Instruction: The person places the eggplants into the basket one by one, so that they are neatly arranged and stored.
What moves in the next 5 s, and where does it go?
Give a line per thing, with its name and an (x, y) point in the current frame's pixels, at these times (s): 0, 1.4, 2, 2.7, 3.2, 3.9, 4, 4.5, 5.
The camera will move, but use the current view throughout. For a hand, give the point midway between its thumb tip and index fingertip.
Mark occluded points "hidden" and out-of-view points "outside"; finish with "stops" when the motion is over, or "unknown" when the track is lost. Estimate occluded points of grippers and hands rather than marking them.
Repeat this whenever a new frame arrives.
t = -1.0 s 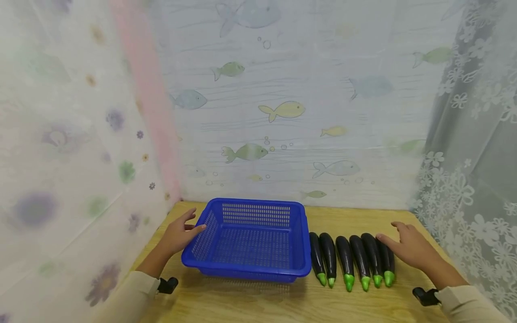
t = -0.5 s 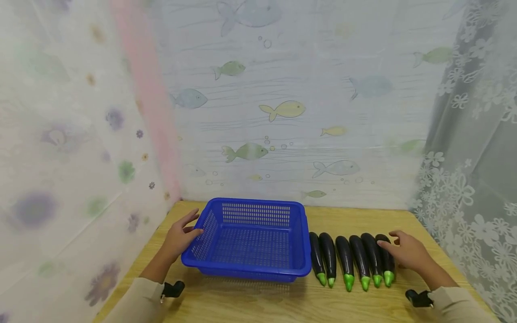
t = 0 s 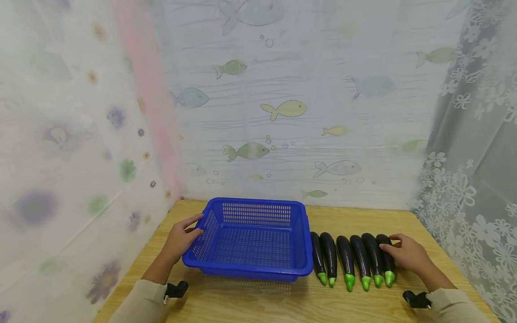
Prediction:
dark purple eggplant with green stem: (388, 259) (380, 247) (367, 242) (352, 235) (343, 232) (324, 228) (319, 228) (303, 224) (292, 222)
right hand: (383, 240) (377, 229) (365, 224) (351, 218) (340, 214) (322, 211) (319, 211) (302, 207) (293, 205)

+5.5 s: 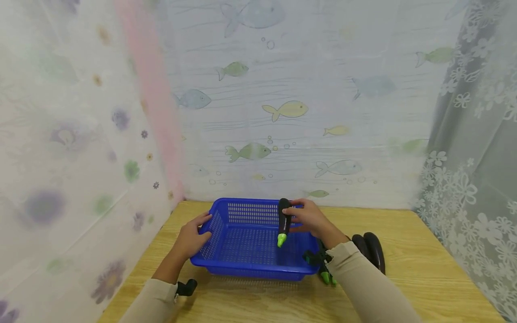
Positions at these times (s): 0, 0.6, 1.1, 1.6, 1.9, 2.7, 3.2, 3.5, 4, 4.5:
dark purple eggplant with green stem: (284, 222) (270, 224) (258, 231) (249, 233) (243, 237) (234, 240) (231, 241) stops
right hand: (284, 207) (270, 210) (258, 216) (249, 221) (245, 224) (237, 230) stops

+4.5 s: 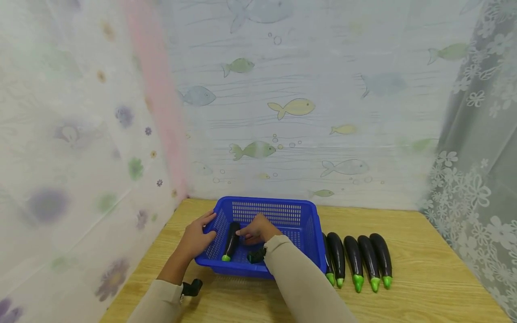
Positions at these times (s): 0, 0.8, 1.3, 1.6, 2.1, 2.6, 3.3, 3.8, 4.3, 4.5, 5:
right hand: (239, 232) (240, 227) (249, 219) (258, 212) (274, 209) (297, 213) (330, 216) (349, 219) (368, 226) (374, 228) (382, 233)

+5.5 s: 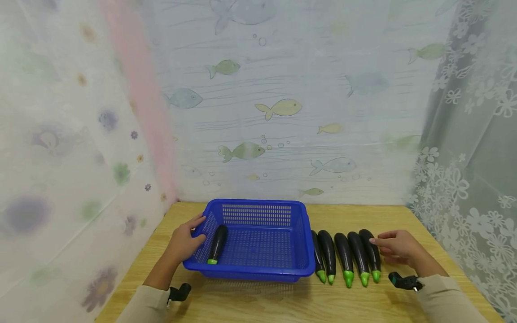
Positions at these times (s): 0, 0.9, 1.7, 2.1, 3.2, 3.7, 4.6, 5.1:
dark purple eggplant with green stem: (372, 255) (372, 255) (373, 252) (371, 249) (358, 242) (345, 235) (319, 228) (308, 227)
right hand: (373, 236) (370, 239) (372, 237) (370, 234) (358, 226) (344, 220) (318, 212) (306, 211)

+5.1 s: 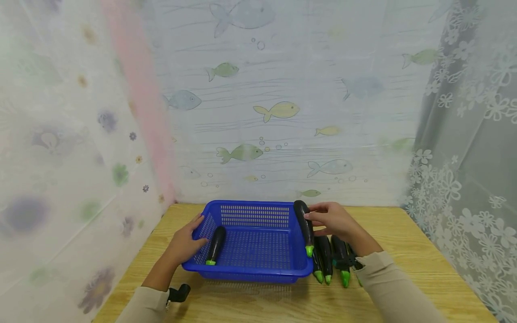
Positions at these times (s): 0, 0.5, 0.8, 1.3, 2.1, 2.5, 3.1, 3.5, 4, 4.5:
dark purple eggplant with green stem: (306, 227) (293, 228) (289, 226) (282, 225) (270, 226) (268, 230) (259, 229) (253, 234) (245, 239) (237, 244)
right hand: (304, 212) (292, 213) (288, 212) (282, 211) (270, 214) (268, 217) (258, 217) (254, 222) (247, 228) (240, 233)

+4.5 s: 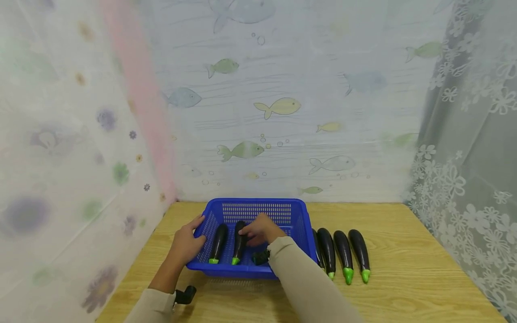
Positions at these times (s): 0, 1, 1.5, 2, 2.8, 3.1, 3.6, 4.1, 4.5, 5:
right hand: (242, 230) (235, 234) (236, 233) (237, 232) (250, 217) (255, 214) (267, 212) (289, 211) (309, 212) (331, 218)

